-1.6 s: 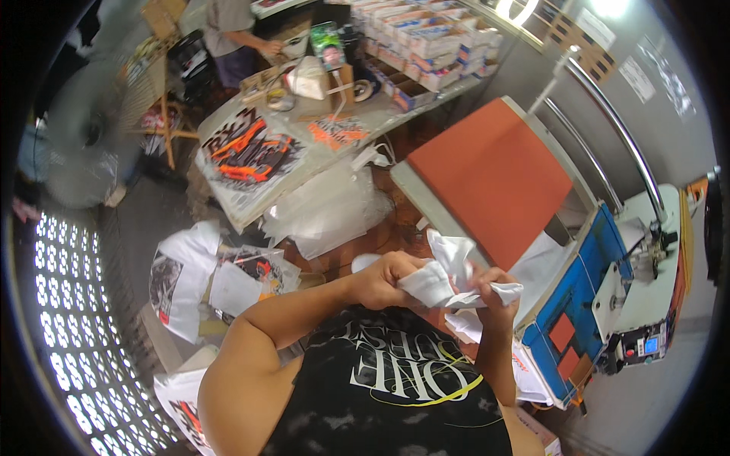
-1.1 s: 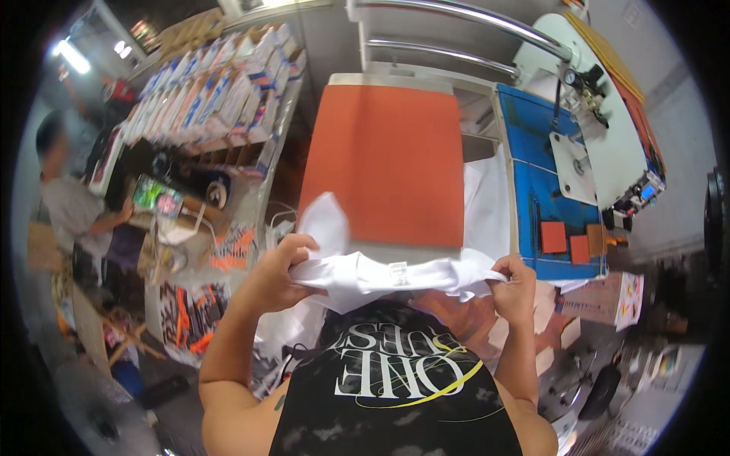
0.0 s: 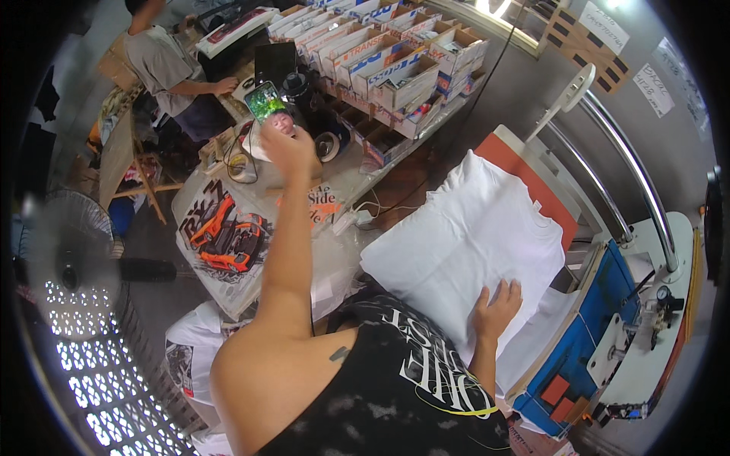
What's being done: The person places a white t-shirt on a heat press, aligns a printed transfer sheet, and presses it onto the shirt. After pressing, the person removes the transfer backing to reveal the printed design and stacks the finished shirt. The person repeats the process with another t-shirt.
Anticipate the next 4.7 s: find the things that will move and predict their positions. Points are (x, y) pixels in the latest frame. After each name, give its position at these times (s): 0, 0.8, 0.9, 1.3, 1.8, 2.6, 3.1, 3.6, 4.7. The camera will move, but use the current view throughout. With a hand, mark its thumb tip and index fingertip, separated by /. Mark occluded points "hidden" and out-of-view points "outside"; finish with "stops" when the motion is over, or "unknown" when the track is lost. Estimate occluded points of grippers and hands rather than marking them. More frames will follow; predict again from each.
plain white t-shirt: (468, 245) (468, 245) (468, 245) (468, 245) (472, 259) (456, 278) (455, 279) (455, 279) (451, 283)
small red square pad: (555, 390) (555, 390) (555, 390) (555, 390) (555, 390) (555, 390) (555, 390) (574, 402) hidden
left hand: (301, 127)/(276, 117) (281, 100)/(239, 90) (281, 100)/(239, 89) (277, 95)/(235, 90) (423, 195)/(424, 204) (370, 227)/(370, 233) (355, 229)/(352, 235) (408, 203)/(410, 199) (499, 220)/(504, 219)
right hand: (486, 290)/(503, 282) (486, 292)/(502, 284) (485, 292)/(501, 284) (486, 294)/(502, 286) (528, 317)/(514, 309) (506, 356)/(496, 356) (520, 374)/(523, 375) (575, 393)/(579, 401) (507, 246)/(512, 244)

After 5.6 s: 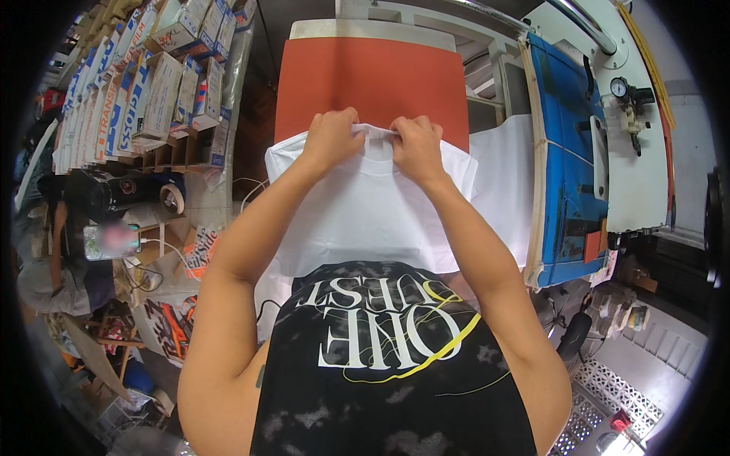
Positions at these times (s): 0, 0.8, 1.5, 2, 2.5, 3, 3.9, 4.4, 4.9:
left hand: (361, 133)/(352, 126) (356, 174)/(354, 126) (59, 168)/(59, 164) (75, 107)/(77, 120) (66, 122)/(79, 126) (73, 132)/(71, 125) (71, 140)/(70, 136) (68, 144)/(70, 134) (72, 136)/(72, 135)
right hand: (396, 138)/(396, 131) (362, 175)/(366, 151) (373, 155)/(386, 135) (388, 161)/(399, 140) stops

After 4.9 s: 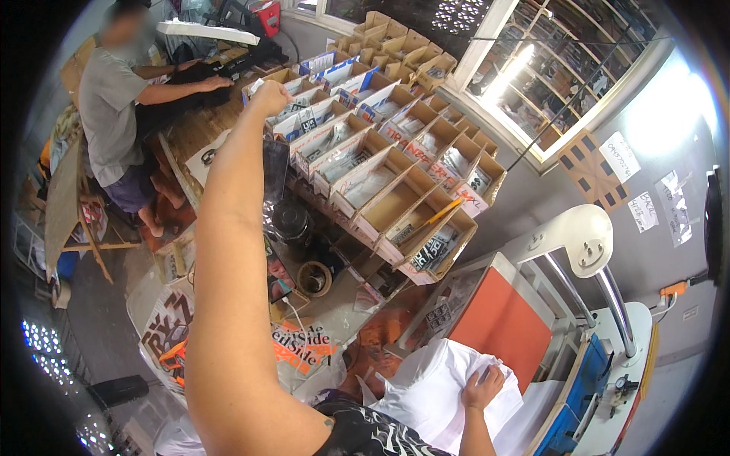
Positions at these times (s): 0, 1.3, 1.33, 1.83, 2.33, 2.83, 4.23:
small neck label transfer: hidden (438, 421) (438, 421) (476, 366) (473, 368) (474, 369) (480, 361)
blue and white sliding heat press head: (605, 396) (605, 396) (605, 396) (605, 396) (605, 396) (605, 396) (584, 406)
left hand: (286, 99)/(285, 98) (442, 414)/(446, 412) (444, 417)/(448, 414) (468, 379)/(472, 375) (467, 383)/(475, 375) (468, 384)/(477, 375) (364, 355)/(368, 355)
right hand: (476, 375)/(490, 368) (452, 424)/(451, 419) (452, 425)/(451, 421) (492, 374)/(493, 373) (474, 392)/(479, 391) (475, 390)/(485, 380) (576, 447)/(571, 454)

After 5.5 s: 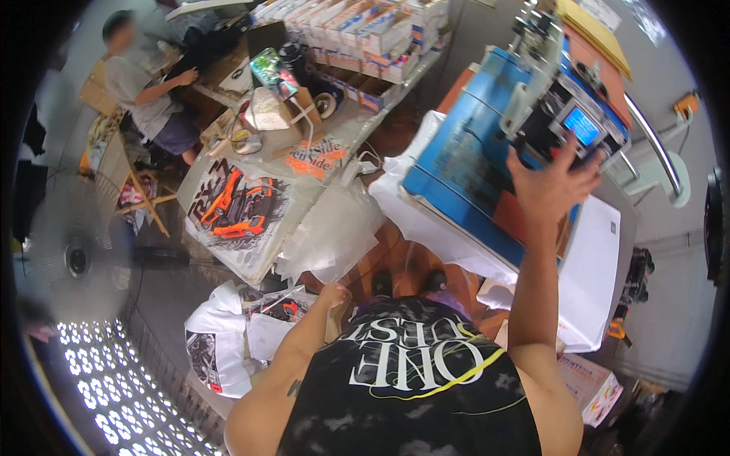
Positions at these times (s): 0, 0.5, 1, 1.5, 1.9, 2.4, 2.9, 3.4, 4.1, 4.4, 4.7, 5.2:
white t-shirt with car print: (587, 274) (587, 274) (551, 259) (574, 334) (500, 426) outside outside outside outside stops
left hand: (345, 299)/(343, 298) (393, 293)/(391, 292) (444, 346)/(439, 340) (526, 370)/(521, 355) (504, 429)/(514, 424) outside unknown
right hand: (518, 151)/(572, 129) (591, 275)/(592, 274) (598, 207)/(603, 201) (573, 320)/(563, 305) (519, 442)/(508, 436) outside unknown

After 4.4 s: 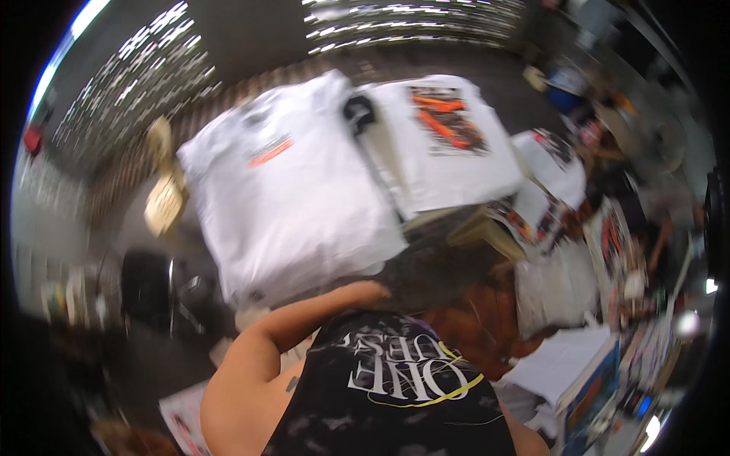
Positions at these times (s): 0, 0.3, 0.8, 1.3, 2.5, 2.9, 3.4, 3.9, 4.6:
blue and white sliding heat press head: (605, 405) (605, 405) (600, 422) (589, 430) (593, 424) (596, 421) (583, 437) outside outside
left hand: (377, 306)/(380, 300) (362, 295)/(364, 292) (458, 302)/(453, 300) (457, 268)/(459, 269) (511, 290)/(510, 289) (511, 295)/(509, 294) (502, 282)/(500, 279) (605, 363)/(605, 366) (598, 414)/(596, 417)
right hand: (440, 355)/(440, 356) (466, 348)/(468, 343) (627, 384)/(629, 386) (623, 387)/(621, 395) (621, 382)/(622, 388) (620, 380)/(623, 389) (610, 403)/(608, 412) outside outside

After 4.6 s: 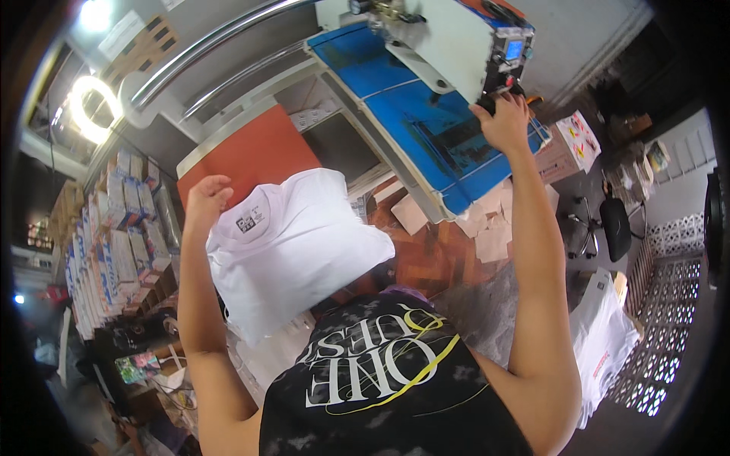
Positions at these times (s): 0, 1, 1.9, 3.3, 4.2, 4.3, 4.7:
plain white t-shirt: (294, 251) (285, 257) (216, 274) (268, 210) (277, 216) stops
small neck label transfer: (250, 220) (257, 219) (195, 258) hidden hidden hidden hidden
left hand: (230, 189)/(230, 181) (210, 259)/(202, 254) (116, 318)/(114, 319) (224, 217)/(206, 201) (240, 320)/(244, 322) (240, 321)/(245, 321) (256, 330)/(259, 328)
right hand: (474, 107)/(491, 95) (315, 169)/(320, 162) (389, 89)/(402, 91) (296, 160)/(298, 131) (393, 224)/(394, 229) (395, 226)/(395, 231) (399, 241)/(400, 240)

